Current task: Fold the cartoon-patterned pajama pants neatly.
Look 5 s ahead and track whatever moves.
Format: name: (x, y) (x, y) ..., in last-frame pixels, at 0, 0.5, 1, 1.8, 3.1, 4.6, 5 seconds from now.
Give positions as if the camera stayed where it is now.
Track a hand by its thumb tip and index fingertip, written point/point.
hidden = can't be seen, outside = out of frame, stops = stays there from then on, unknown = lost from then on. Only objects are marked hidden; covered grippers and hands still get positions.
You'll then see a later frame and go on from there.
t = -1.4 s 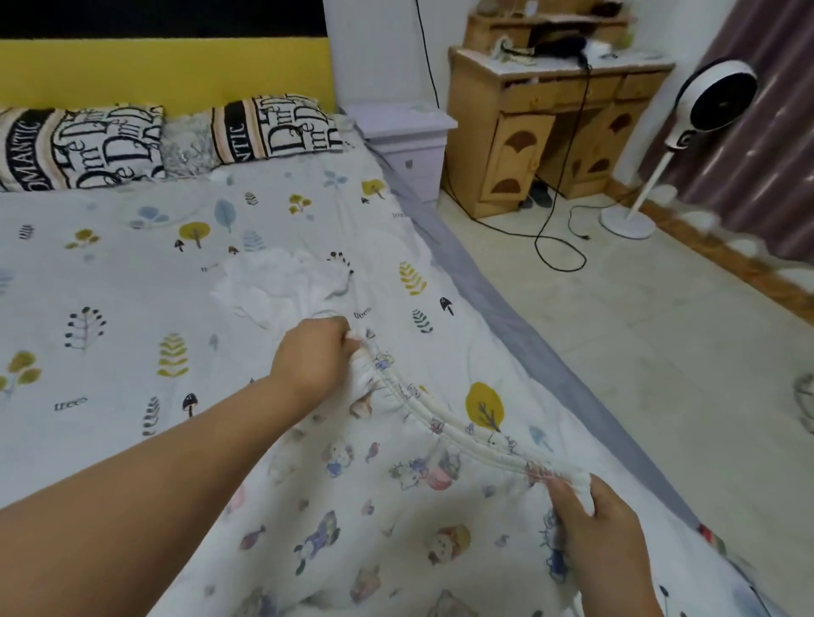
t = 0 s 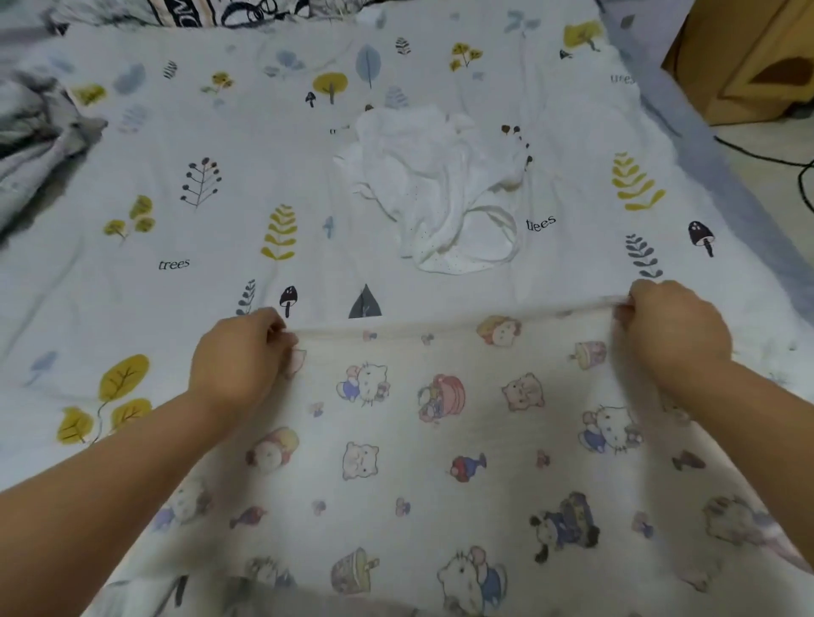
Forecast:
cartoon-patterned pajama pants: (445, 458) (385, 467) (294, 489) (297, 401) (337, 539) (258, 600) (285, 581)
left hand: (286, 327)/(283, 332) (175, 436)/(164, 440) outside (64, 431)/(72, 371) outside outside outside
right hand: (632, 304)/(642, 309) (439, 418)/(453, 359) (342, 348)/(343, 313) (194, 407)/(223, 340) outside (277, 559)/(273, 601) outside

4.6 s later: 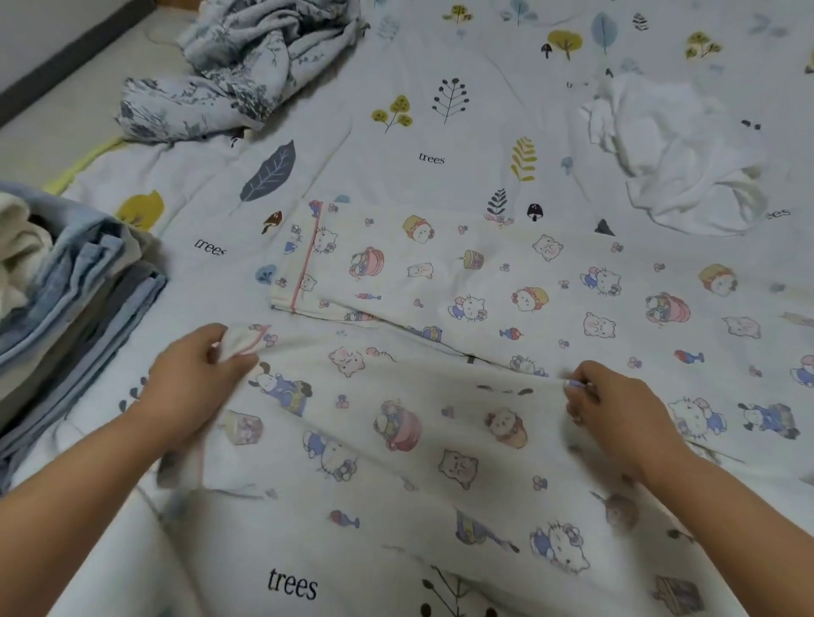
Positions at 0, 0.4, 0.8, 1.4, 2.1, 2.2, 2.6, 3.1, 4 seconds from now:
cartoon-patterned pajama pants: (560, 394) (548, 400) (520, 402) (490, 407) (559, 387) (559, 387) (581, 387) (600, 392) (601, 489)
left hand: (252, 354)/(237, 360) (217, 357)/(195, 396) (190, 379)/(170, 402) (372, 413)/(358, 353) (462, 315)/(441, 312) (480, 290)/(465, 277) (534, 231)/(542, 202) (546, 221)/(540, 221) (557, 470)/(550, 454)
right hand: (571, 376)/(572, 398) (439, 435)/(453, 415) (403, 551)/(402, 541) (599, 455)/(653, 417) outside (804, 371)/outside (790, 307)/(792, 261) outside outside

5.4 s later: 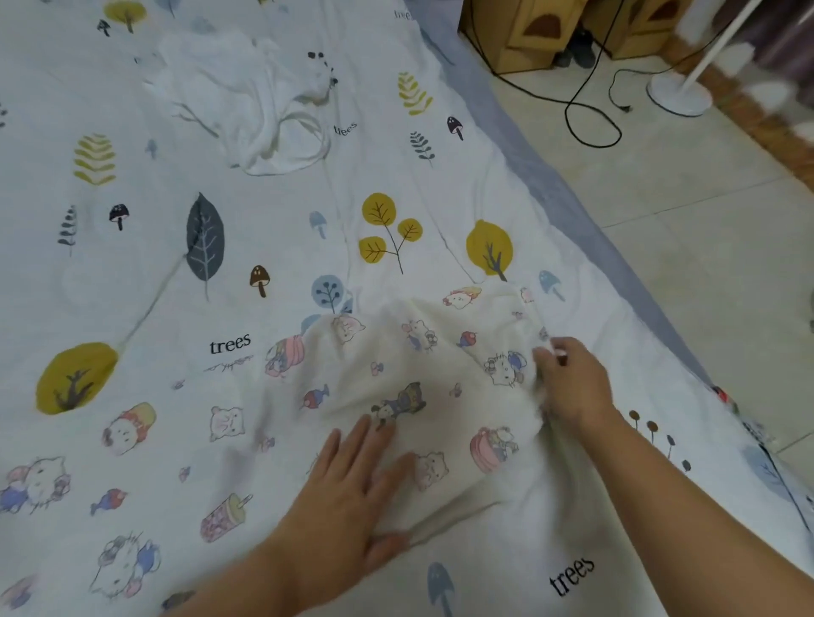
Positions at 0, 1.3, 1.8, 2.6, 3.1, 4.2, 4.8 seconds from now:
cartoon-patterned pajama pants: (267, 464) (331, 445) (247, 451) (289, 460) (286, 440) (190, 463) (169, 506)
left hand: (400, 535)/(393, 466) (295, 344)/(287, 370) (360, 404)/(349, 355) (297, 388)/(254, 400) (265, 355)/(229, 361) (300, 391)/(279, 340) (19, 461)/(33, 430)
right hand: (536, 349)/(541, 346) (548, 267)/(548, 275) (418, 355)/(435, 307) (439, 332)/(448, 319) (433, 270)/(454, 292) (337, 349)/(360, 296) (140, 484)/(136, 463)

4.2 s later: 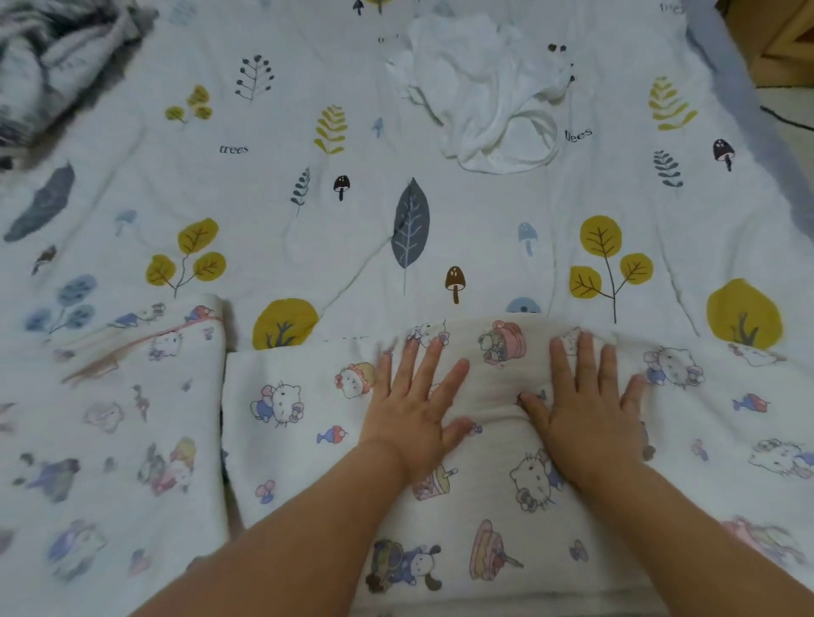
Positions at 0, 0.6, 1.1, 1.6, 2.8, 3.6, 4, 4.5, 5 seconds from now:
cartoon-patterned pajama pants: (350, 439) (305, 474) (261, 490) (168, 524) (260, 488) (247, 437) (235, 435) (135, 445) (270, 440)
left hand: (473, 413)/(467, 353) (236, 390)/(247, 364) (87, 389)/(71, 369) outside (16, 415)/outside (33, 431)/(32, 379) outside outside/(29, 379) (115, 379)/(180, 344)
right hand: (524, 382)/(563, 331) (322, 454)/(320, 429) (130, 490)/(134, 460) (106, 602)/(81, 500) (215, 375)/(246, 374) (105, 509)/(163, 458) (130, 398)/(147, 374) outside (119, 447)/(89, 405)

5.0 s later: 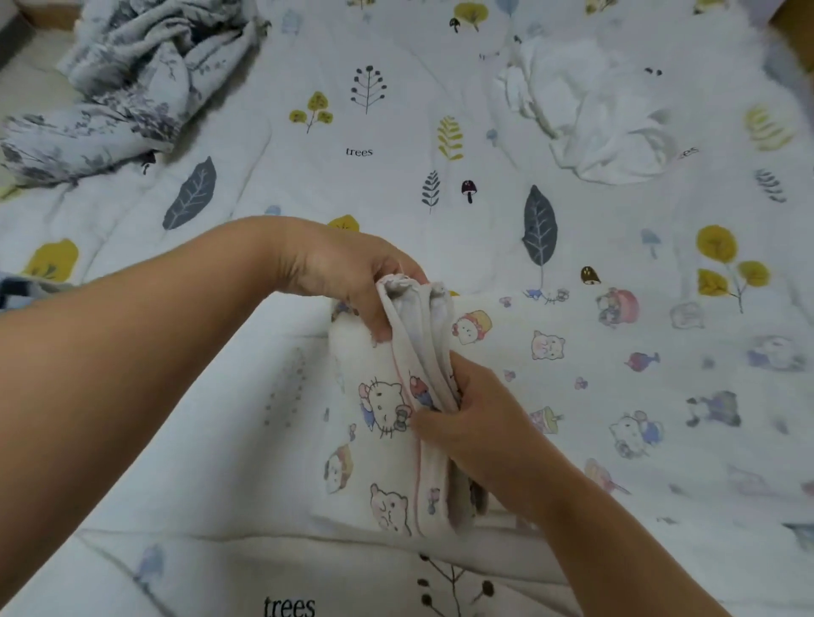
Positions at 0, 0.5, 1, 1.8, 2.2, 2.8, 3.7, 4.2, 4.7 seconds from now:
cartoon-patterned pajama pants: (547, 401) (643, 427) (654, 424) (598, 418) (598, 421) (643, 415) (691, 435) (626, 386) (502, 416)
left hand: (382, 348)/(421, 322) (603, 342)/(617, 310) (556, 327)/(547, 319) (419, 306)/(413, 302) (429, 307)/(424, 275) (570, 381)/(589, 337) (598, 387)/(591, 332) (527, 224)/(599, 287) (399, 338)/(367, 300)
right hand: (404, 405)/(382, 367) (630, 443)/(631, 394) (655, 438)/(664, 406) (485, 534)/(495, 466) (454, 503)/(450, 473) (543, 427)/(573, 383) outside (555, 445)/(535, 406) (502, 452)/(513, 405)

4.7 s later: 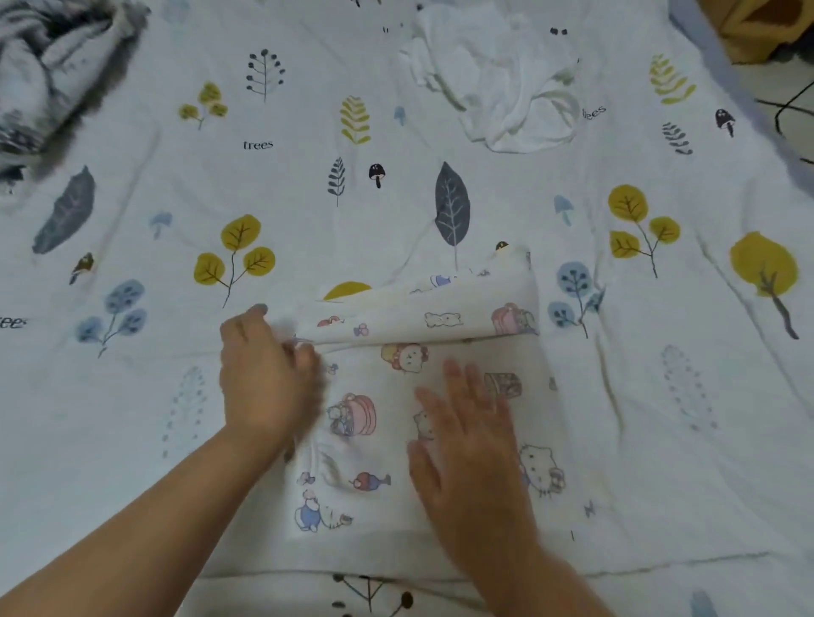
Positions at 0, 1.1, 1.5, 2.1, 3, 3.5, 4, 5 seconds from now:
cartoon-patterned pajama pants: (413, 413) (450, 404) (442, 397) (442, 398) (431, 408) (381, 442) hidden hidden
left hand: (299, 344)/(260, 307) (515, 233)/(494, 242) (469, 219)/(456, 228) (399, 308)/(361, 264) (339, 388)/(309, 376) (264, 409)/(229, 373) unknown
right hand: (412, 453)/(421, 401) (548, 411)/(560, 420) (552, 431)/(551, 415) (469, 430)/(483, 385) (501, 383)/(520, 376) (460, 392)/(478, 373) unknown

